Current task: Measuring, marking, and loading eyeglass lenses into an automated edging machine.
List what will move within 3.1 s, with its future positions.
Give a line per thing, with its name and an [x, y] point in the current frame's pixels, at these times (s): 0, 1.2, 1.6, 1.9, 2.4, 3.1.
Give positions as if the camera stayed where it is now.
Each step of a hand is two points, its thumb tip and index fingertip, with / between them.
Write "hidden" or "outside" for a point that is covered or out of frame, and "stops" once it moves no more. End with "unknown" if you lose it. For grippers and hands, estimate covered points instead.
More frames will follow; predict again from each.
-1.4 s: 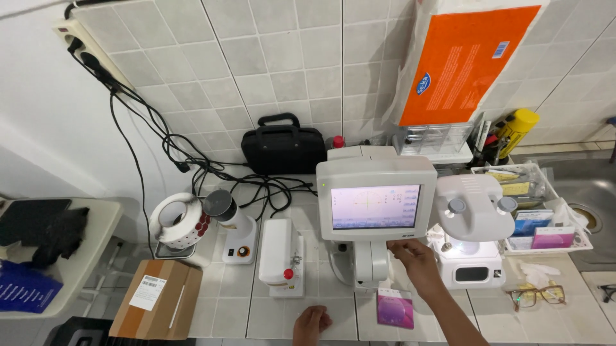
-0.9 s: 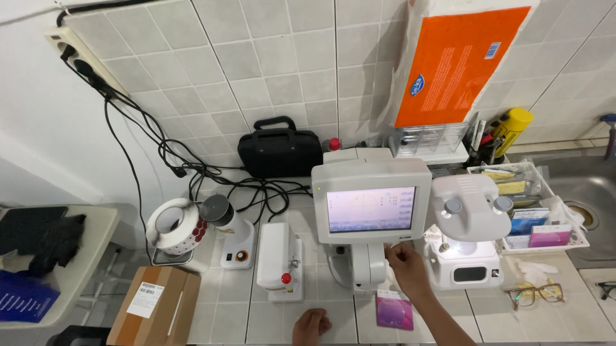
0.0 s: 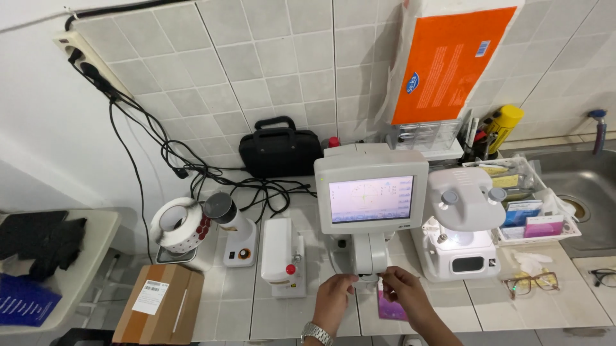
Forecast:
clear eyeglass lens: [367, 280] [461, 291] hidden hidden hidden hidden
left hand: [348, 280]/[359, 281] [456, 308]/[451, 273] [494, 259]/[482, 250] [486, 249]/[488, 243] [487, 251]/[481, 246] [481, 260]/[474, 239]
right hand: [382, 275]/[383, 282] [469, 299]/[467, 305] [543, 190]/[532, 189] [492, 125]/[480, 123] [476, 128]/[469, 129] [504, 114]/[500, 112]

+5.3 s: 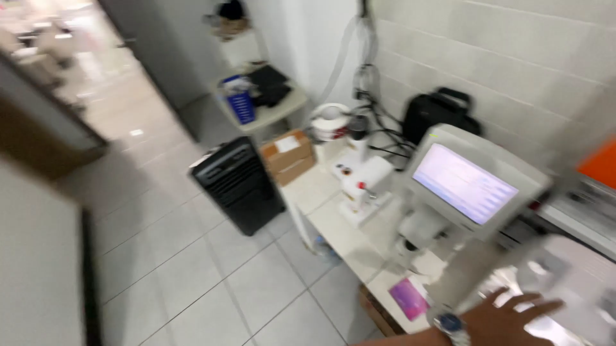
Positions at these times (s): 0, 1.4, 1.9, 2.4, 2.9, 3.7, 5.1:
left hand: outside/[564, 306] outside outside outside outside outside outside
right hand: [592, 283]/[603, 291] outside outside outside outside outside outside

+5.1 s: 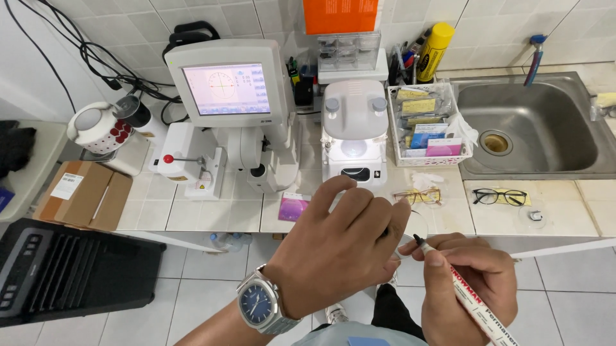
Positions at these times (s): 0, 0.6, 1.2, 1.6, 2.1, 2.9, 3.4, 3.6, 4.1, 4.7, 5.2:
clear eyeglass lens: [414, 227] [406, 224] [416, 218] [414, 215] [411, 215] [402, 218] [394, 241] [399, 241] [403, 181] [370, 208] [350, 223]
white permanent marker: [468, 293] [425, 301] [430, 290] [429, 287] [443, 277] [476, 279] [472, 223] [457, 216] [457, 120] [409, 52] [407, 58]
left hand: [395, 228]/[396, 208] [392, 223]/[381, 212] [399, 236]/[399, 198] [385, 221]/[397, 199] [402, 235]/[394, 199] [387, 243]/[385, 192] [381, 253]/[376, 225] [386, 251]/[377, 229] [419, 197]/[402, 161] [336, 247]/[332, 256] [367, 225]/[338, 210]
right hand: [431, 249]/[444, 257] [389, 266]/[405, 273] [395, 257]/[411, 262] [392, 252]/[405, 256] [414, 240]/[427, 250] [448, 247]/[460, 252] [423, 221]/[429, 214] [407, 219]/[409, 213] [427, 137]/[427, 129] [416, 46]/[413, 47] [429, 34]/[424, 33]

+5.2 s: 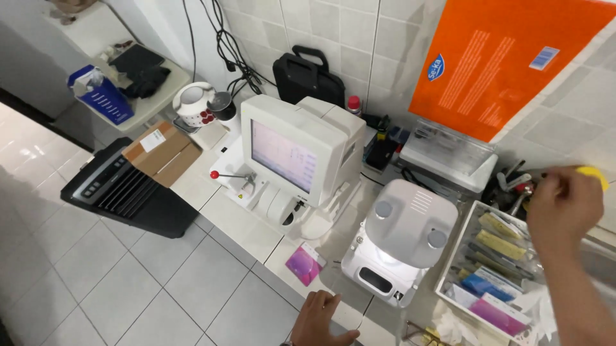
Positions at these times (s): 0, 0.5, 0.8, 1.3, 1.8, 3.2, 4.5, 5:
clear eyeglass lens: [342, 318] [347, 326] [365, 338] outside [341, 323] outside outside outside
pink and white lens envelope: [305, 263] [305, 263] [305, 263] [312, 269] [314, 289] outside outside outside
left hand: [356, 335]/[340, 295] [342, 342]/[355, 306] [326, 292]/[294, 247] [320, 288]/[305, 255] [319, 302]/[326, 279] outside/[397, 329] outside/[474, 337] outside
right hand: [556, 180]/[550, 174] [356, 321]/[352, 316] [373, 338]/[374, 332] outside/[371, 343] [345, 331]/[352, 313] outside outside outside

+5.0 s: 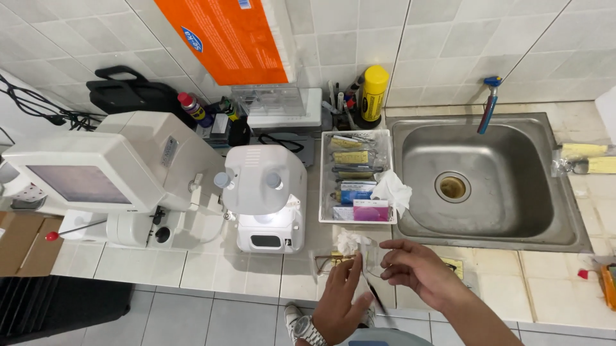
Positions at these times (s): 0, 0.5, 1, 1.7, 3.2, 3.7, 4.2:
pink and white lens envelope: [371, 286] [369, 283] [369, 273] [403, 293] [334, 296] [341, 233] [376, 210]
pink and white lens envelope: [371, 210] [371, 210] [371, 210] [371, 210] [364, 215] [441, 212] [436, 274]
left hand: [369, 292]/[359, 253] [388, 298]/[377, 259] [373, 293]/[375, 257] [411, 332]/[390, 257] [323, 294]/[325, 292] [328, 236]/[331, 229] [361, 212]/[363, 198]
right hand: [388, 257]/[380, 246] [386, 264]/[378, 252] [400, 280]/[382, 262] [405, 282]/[403, 279] [372, 216]/[368, 212] [455, 206]/[452, 204] [442, 273]/[443, 265]

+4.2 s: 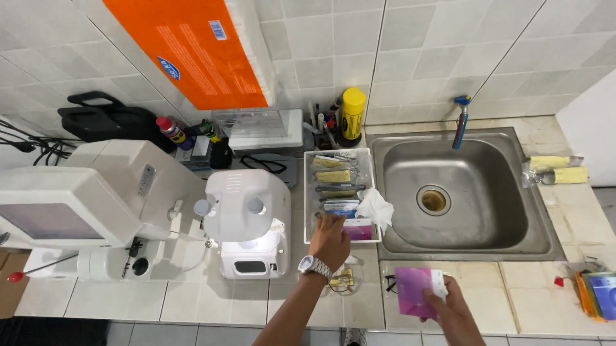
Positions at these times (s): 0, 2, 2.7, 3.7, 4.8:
pink and white lens envelope: [420, 291] [279, 330] [200, 301] [163, 308] [163, 308]
clear eyeglass lens: hidden hidden [190, 294] [139, 282] [146, 278]
left hand: [344, 232]/[345, 218] [284, 338]/[277, 315] [202, 288]/[190, 281] [121, 284]/[137, 275] [130, 275]/[139, 265]
right hand: [425, 291]/[426, 281] [269, 341]/[267, 319] [196, 300]/[209, 282] [149, 273]/[146, 267] [157, 274]/[159, 264]

